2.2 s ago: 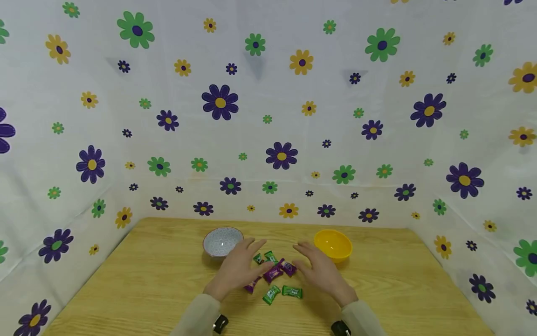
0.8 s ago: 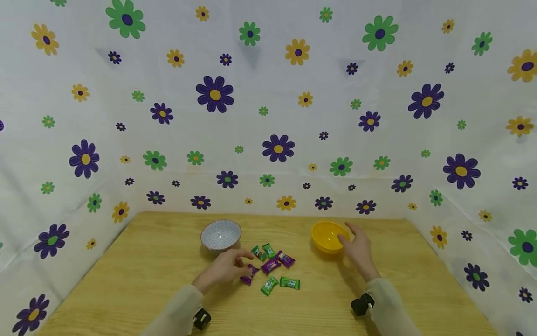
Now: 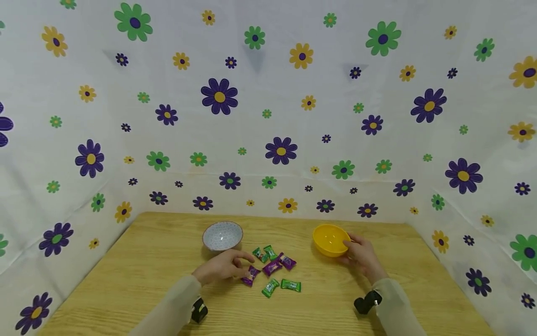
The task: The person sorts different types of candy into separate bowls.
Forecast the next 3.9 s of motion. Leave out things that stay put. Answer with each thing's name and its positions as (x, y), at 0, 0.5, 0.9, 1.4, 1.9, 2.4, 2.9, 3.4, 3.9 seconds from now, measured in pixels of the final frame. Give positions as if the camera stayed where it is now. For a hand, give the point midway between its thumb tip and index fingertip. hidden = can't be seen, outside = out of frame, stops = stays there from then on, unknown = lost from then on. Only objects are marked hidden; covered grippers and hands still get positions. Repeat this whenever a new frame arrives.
purple wrapped candy: (250, 276) (250, 278) (250, 278) (251, 278) (249, 278) (258, 268) (275, 252) (290, 248) (300, 240)
left hand: (245, 260) (246, 266) (247, 268) (248, 268) (246, 267) (252, 257) (267, 244) (280, 237) (289, 232)

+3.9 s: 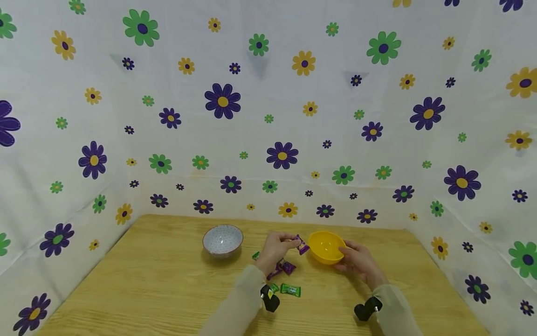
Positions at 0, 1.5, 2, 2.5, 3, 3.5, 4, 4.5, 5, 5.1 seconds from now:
purple wrapped candy: (300, 245) (319, 250) (327, 251) stops
left hand: (289, 236) (305, 239) (296, 237) (280, 241) (271, 253) (266, 262) stops

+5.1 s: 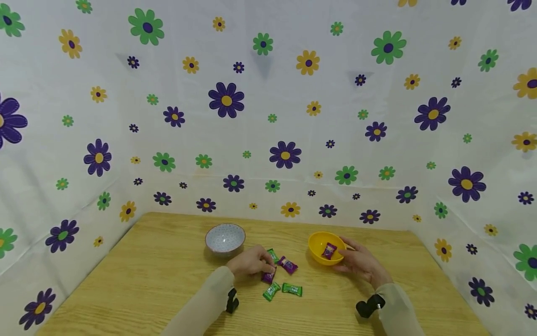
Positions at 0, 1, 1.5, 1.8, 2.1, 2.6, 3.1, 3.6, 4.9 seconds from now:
purple wrapped candy: (268, 274) (290, 260) (302, 248) (313, 244) (317, 245) (322, 255) stops
left hand: (266, 264) (283, 248) (292, 237) (302, 233) (306, 233) (306, 239) (296, 238) (279, 247) (280, 258)

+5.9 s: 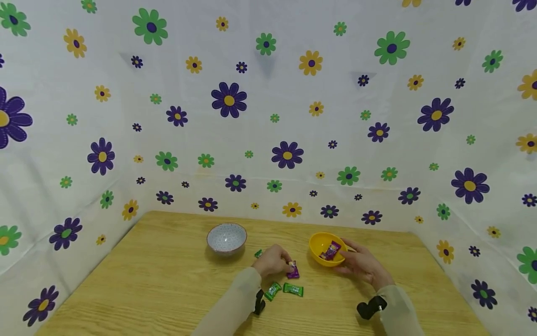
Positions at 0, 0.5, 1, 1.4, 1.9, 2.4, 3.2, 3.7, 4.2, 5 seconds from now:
purple wrapped candy: (293, 270) (294, 270) (298, 257) (306, 249) (318, 245) (315, 246) (321, 251) stops
left hand: (284, 261) (283, 260) (287, 248) (294, 240) (305, 236) (305, 239) (292, 239) (280, 241) (265, 242) (227, 225)

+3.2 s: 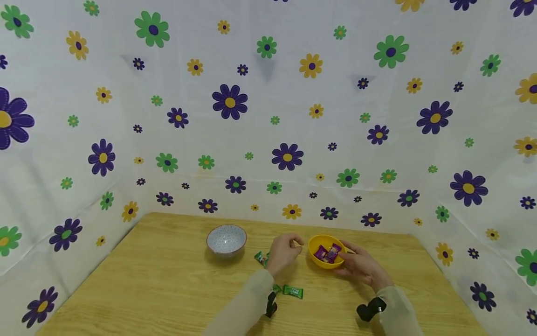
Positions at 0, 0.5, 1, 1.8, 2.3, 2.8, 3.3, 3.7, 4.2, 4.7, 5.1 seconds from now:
green wrapped candy: (293, 291) (293, 291) (293, 291) (293, 291) (293, 291) (293, 291) (293, 291) (292, 293) (293, 295) (292, 288) (281, 275)
left hand: (292, 241) (280, 243) (265, 243) (227, 227) (211, 225) (208, 230) stops
right hand: (326, 242) (327, 242) (327, 242) (332, 242) (334, 239) (313, 246) (286, 269) (280, 280) (281, 285) (282, 278) (276, 265)

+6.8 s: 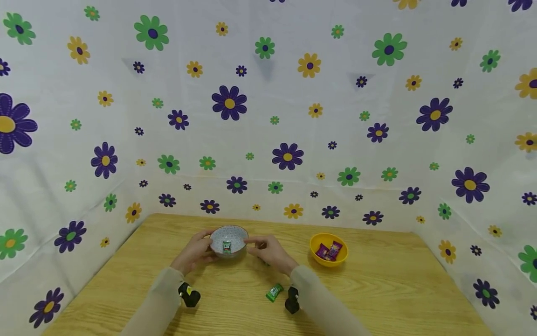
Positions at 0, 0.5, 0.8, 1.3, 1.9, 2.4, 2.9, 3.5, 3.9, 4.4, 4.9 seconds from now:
green wrapped candy: (274, 292) (274, 292) (274, 292) (273, 290) (270, 287) (260, 275) (254, 259) (245, 244) (238, 242) (232, 246) (232, 246)
right hand: (240, 240) (251, 257) (260, 274) (266, 280) (264, 277) (255, 267) (249, 254) (240, 240) (235, 237) (233, 239) (252, 232)

